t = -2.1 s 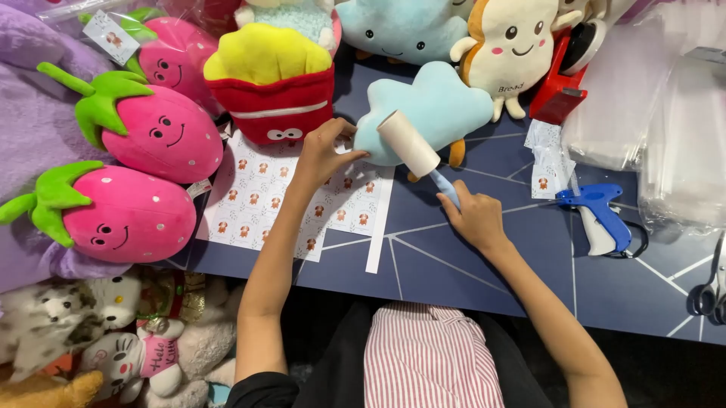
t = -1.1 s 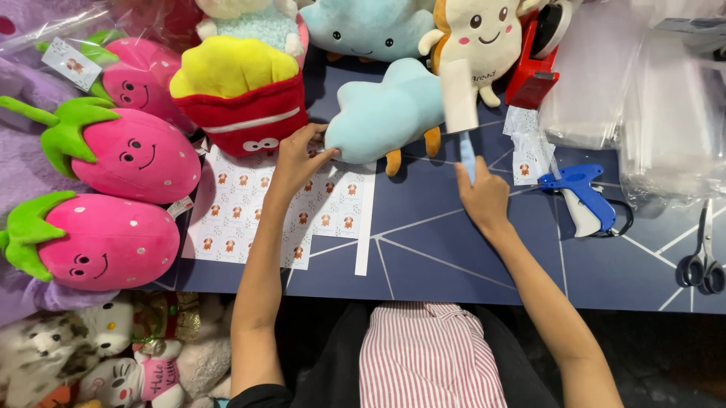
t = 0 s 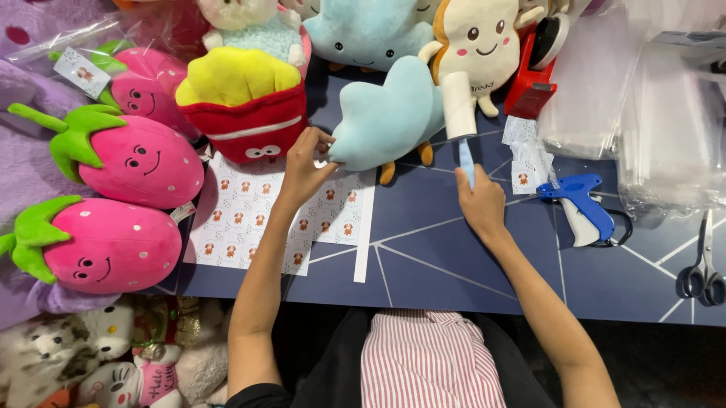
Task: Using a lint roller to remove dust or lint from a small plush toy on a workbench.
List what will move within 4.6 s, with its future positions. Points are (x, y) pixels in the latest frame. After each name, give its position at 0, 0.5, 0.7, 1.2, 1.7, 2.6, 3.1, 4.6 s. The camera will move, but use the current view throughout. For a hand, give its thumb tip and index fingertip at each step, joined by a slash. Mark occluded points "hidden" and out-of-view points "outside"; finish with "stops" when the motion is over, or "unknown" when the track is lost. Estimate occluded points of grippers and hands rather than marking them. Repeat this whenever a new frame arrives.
light blue cloud plush toy: (388, 117) (389, 113) (391, 114) (388, 113) (387, 112) (394, 112) (383, 108) (381, 98)
lint roller with blue handle: (461, 122) (457, 123) (436, 130) (456, 124) (454, 124) (411, 150) (425, 139) (390, 139)
left hand: (340, 161)/(332, 143) (339, 161)/(332, 140) (342, 161)/(334, 140) (341, 167)/(335, 135) (335, 163)/(332, 133) (339, 159)/(333, 136) (339, 147)/(325, 125) (338, 150)/(338, 142)
right hand: (458, 169)/(467, 184) (455, 172)/(468, 184) (439, 181)/(454, 185) (454, 174)/(467, 182) (455, 171)/(466, 186) (428, 192)/(442, 193) (439, 184)/(447, 196) (427, 183)/(438, 179)

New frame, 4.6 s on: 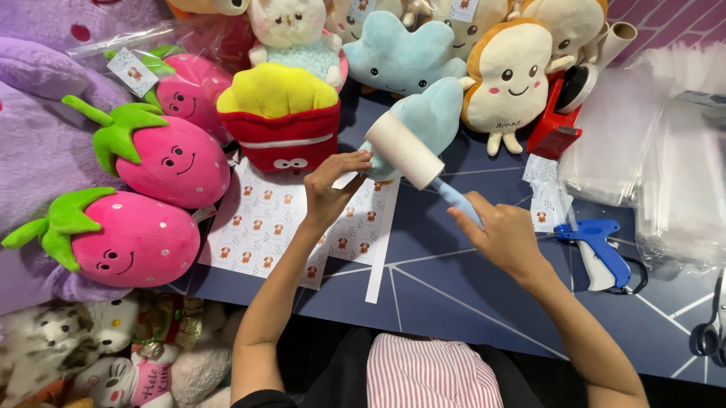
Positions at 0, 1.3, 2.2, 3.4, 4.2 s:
lint roller with blue handle: (421, 165) (415, 180) (440, 173) (442, 176) (486, 152)
left hand: (371, 171)/(373, 164) (369, 169)/(367, 161) (365, 179)/(362, 147) (364, 173)/(353, 156) (359, 171)/(355, 146)
right hand: (455, 213)/(464, 210) (445, 219)/(457, 219) (450, 217)/(461, 223) (454, 218)/(468, 220) (482, 198)/(494, 205)

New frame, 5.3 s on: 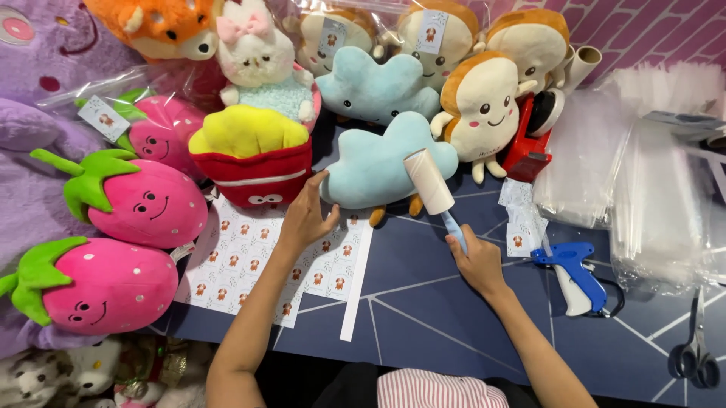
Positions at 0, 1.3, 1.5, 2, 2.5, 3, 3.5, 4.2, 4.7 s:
lint roller with blue handle: (436, 197) (390, 211) (434, 185) (424, 192) (430, 191) (434, 192) (432, 192) (438, 191) (439, 190)
left hand: (336, 206)/(326, 173) (325, 212)/(326, 186) (324, 213)/(328, 189) (325, 216)/(327, 192) (324, 216)/(327, 193) (325, 216)/(326, 193) (324, 217)/(325, 192) (326, 215)/(326, 192) (328, 214)/(322, 176)
right hand: (447, 238)/(457, 243) (407, 245)/(419, 240) (436, 226)/(445, 231) (431, 235)/(442, 238) (437, 232)/(447, 238) (440, 233)/(449, 240) (438, 234)/(449, 237) (438, 232)/(443, 238) (445, 233)/(451, 240)

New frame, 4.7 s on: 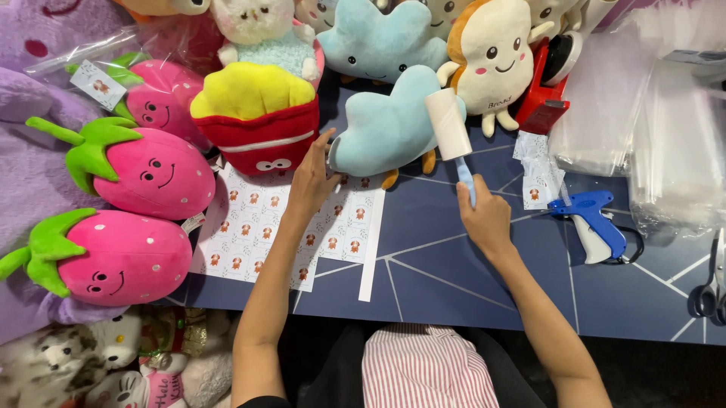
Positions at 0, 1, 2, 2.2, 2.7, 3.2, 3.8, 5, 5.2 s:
lint roller with blue handle: (454, 142) (414, 162) (400, 173) (432, 150) (409, 169) (440, 147) (458, 137) (439, 145) (439, 144)
left hand: (339, 173)/(332, 131) (342, 179)/(340, 146) (343, 183)/(343, 151) stops
right hand: (461, 186)/(467, 193) (430, 200)/(444, 198) (421, 207)/(435, 207) (440, 191)/(452, 195) (426, 203)/(441, 199) (440, 192)/(455, 191) (452, 182)/(457, 195) (444, 185)/(451, 196) (442, 185)/(450, 195)

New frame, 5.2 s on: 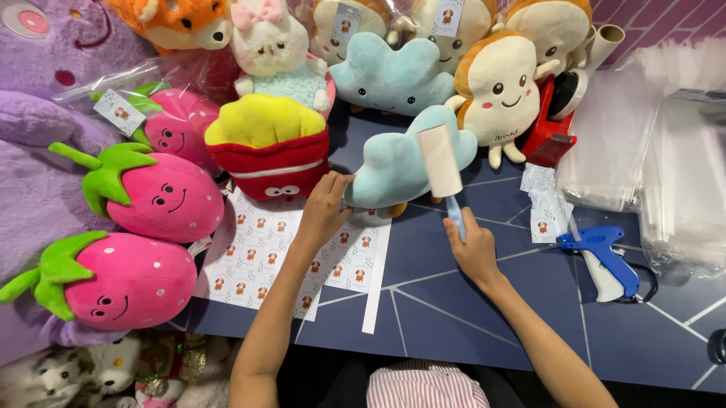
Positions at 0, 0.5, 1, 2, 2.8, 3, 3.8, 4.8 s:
lint roller with blue handle: (445, 179) (457, 169) (439, 177) (435, 179) (413, 193) (440, 175) (426, 189) (462, 173)
right hand: (447, 220)/(455, 229) (458, 212)/(460, 223) (447, 216)/(454, 224) (446, 219)/(452, 231) (427, 233)/(440, 235) (444, 219)/(450, 227) (432, 232)/(444, 232) (459, 215)/(468, 222)

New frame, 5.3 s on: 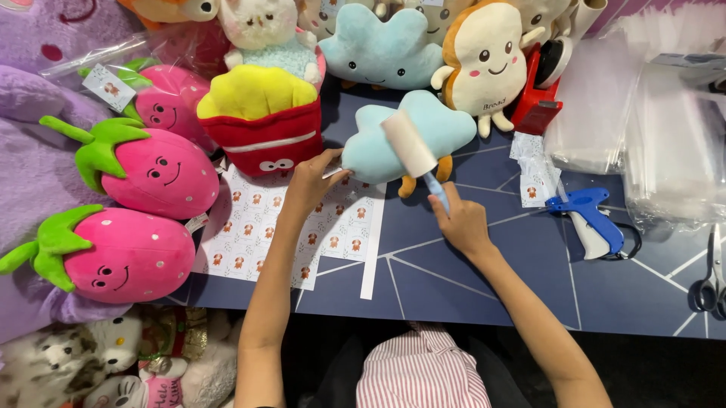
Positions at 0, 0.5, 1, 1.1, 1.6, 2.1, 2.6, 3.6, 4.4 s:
lint roller with blue handle: (417, 159) (424, 158) (464, 140) (434, 152) (477, 136) (445, 144) (398, 171) (471, 135) (458, 141)
left hand: (353, 172)/(346, 153) (352, 172)/(340, 135) (352, 170)/(340, 137) (353, 170)/(341, 137) (353, 172)/(341, 138) (353, 173)/(341, 139) (356, 173)/(340, 135) (361, 185)/(352, 153) (358, 174)/(349, 137)
right hand: (429, 198)/(442, 197) (431, 199)/(446, 195) (456, 184)/(471, 183) (435, 195)/(451, 189) (467, 178)/(481, 180) (445, 186)/(460, 187) (418, 206)/(433, 204) (467, 178)/(477, 184) (460, 180)/(465, 194)

